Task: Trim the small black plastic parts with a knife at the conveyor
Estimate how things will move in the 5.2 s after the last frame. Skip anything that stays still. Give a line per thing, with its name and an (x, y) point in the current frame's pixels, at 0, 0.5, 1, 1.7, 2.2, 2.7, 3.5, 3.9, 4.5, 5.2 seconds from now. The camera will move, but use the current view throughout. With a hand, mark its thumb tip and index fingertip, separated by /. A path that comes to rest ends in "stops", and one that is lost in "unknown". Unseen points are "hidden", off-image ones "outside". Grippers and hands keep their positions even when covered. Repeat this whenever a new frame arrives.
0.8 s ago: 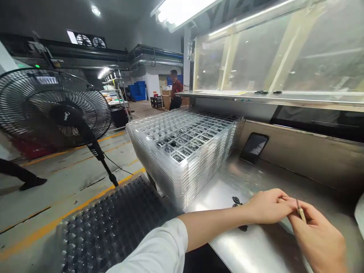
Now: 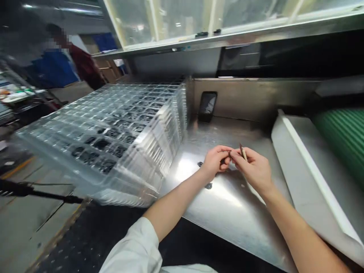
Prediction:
small knife with pale handle: (243, 153) (246, 155) (237, 152) (232, 154) (232, 155) (245, 156) (228, 163) (238, 161) (253, 154) (248, 158)
small black plastic part: (225, 159) (231, 158) (227, 149) (228, 148) (227, 148) (228, 156) (219, 153) (224, 154) (234, 156) (228, 155)
left hand: (231, 152)/(233, 152) (237, 151)/(240, 150) (229, 146)/(234, 143) (227, 146)/(232, 142) (226, 146)/(233, 142) (233, 150)/(243, 149) (220, 146)/(221, 151) (223, 146)/(222, 151) (238, 149)/(231, 154) (234, 148)/(230, 148)
right hand: (230, 152)/(230, 156) (235, 150)/(233, 162) (236, 152)/(231, 157) (234, 153)/(233, 162) (234, 153)/(234, 161) (231, 152)/(234, 156) (221, 160)/(219, 156) (227, 157)/(226, 157) (239, 149)/(236, 155) (234, 152)/(233, 152)

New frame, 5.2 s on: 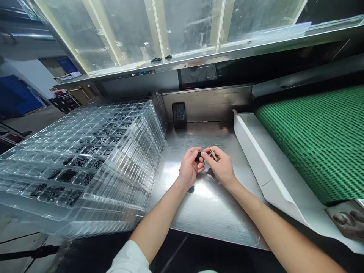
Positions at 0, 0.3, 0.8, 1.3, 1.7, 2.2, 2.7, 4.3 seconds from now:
small knife with pale handle: (214, 155) (212, 156) (213, 155) (213, 155) (211, 157) (206, 158) (210, 158) (210, 151)
left hand: (200, 150)/(200, 150) (201, 149)/(203, 150) (204, 151)/(205, 151) (202, 149)/(205, 152) (201, 149)/(204, 154) (198, 150)/(200, 148) (197, 151)/(201, 150) (201, 152)/(207, 149)

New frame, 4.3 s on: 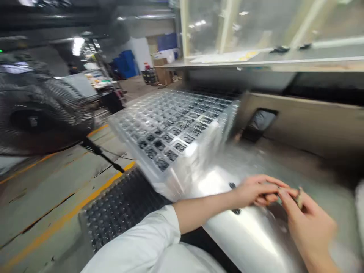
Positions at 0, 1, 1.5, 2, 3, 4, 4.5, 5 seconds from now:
small knife with pale handle: (299, 199) (297, 200) (278, 193) (279, 194) (281, 193) (299, 206) hidden hidden
small black plastic part: hidden (276, 189) (274, 184) (276, 186) (276, 185) (281, 195) hidden hidden
left hand: (284, 193)/(292, 192) (285, 189)/(283, 187) (279, 183)/(272, 180) (281, 184)/(274, 182) (280, 184)/(275, 182) (284, 192)/(288, 191) unknown
right hand: (278, 192)/(277, 196) (290, 194)/(281, 198) (281, 194)/(271, 198) (282, 195)/(272, 200) (285, 195)/(275, 200) (282, 196)/(282, 207) unknown

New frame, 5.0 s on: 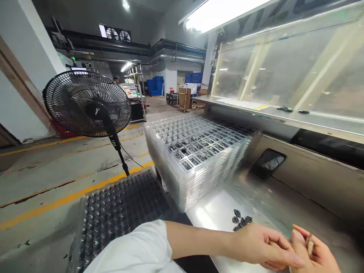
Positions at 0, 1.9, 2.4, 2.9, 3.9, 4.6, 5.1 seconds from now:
small knife with pale handle: hidden hidden hidden hidden (312, 246) (336, 260) (325, 252)
left hand: (309, 266)/(289, 261) (212, 120)/(213, 120) (210, 118)/(214, 119) (222, 131)/(224, 135) (244, 241)/(247, 208) (274, 236)/(280, 222) (250, 242)/(245, 234)

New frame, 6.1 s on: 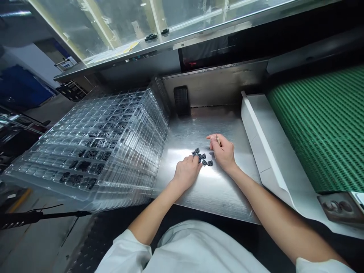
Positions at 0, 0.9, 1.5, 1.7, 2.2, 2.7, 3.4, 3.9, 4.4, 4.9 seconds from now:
small knife with pale handle: (218, 140) (223, 138) (219, 141) (218, 140) (216, 142) (214, 144) (204, 142) (205, 140) stops
small black plastic part: (199, 160) (209, 142) (205, 142) (205, 141) (204, 143) (203, 141) (198, 139) stops
left hand: (200, 165)/(196, 163) (209, 138)/(210, 140) (204, 138)/(206, 144) (205, 139)/(205, 144) (203, 141)/(206, 143) (202, 141)/(204, 140) (198, 138)/(200, 136) (197, 138)/(199, 136) (197, 138)/(200, 136) (198, 138)/(202, 137)
right hand: (212, 136)/(207, 140) (210, 137)/(210, 136) (207, 139)/(207, 141) (206, 139)/(205, 140) (205, 141)/(205, 138) (205, 141)/(204, 138) (204, 142)/(205, 147) (205, 141)/(207, 148) (204, 142)/(207, 148) (205, 141)/(206, 144)

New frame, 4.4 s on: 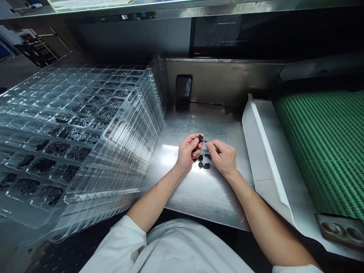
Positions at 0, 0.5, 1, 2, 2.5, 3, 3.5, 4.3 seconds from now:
small knife with pale handle: (207, 143) (210, 142) (218, 147) (212, 151) (215, 147) (215, 146) (215, 144) (205, 144)
small black plastic part: (200, 139) (202, 140) (205, 143) (205, 146) (204, 148) (207, 147) (199, 140) (199, 140)
left hand: (201, 139)/(203, 136) (203, 140)/(205, 138) (208, 142)/(206, 142) (196, 139)/(195, 141) (207, 142)/(205, 144) (207, 143)/(205, 143) (198, 139)/(198, 137) (200, 138)/(198, 137)
right hand: (207, 144)/(207, 150) (209, 143)/(207, 146) (209, 143)/(207, 147) (204, 147)/(203, 145) (207, 143)/(203, 142) unknown

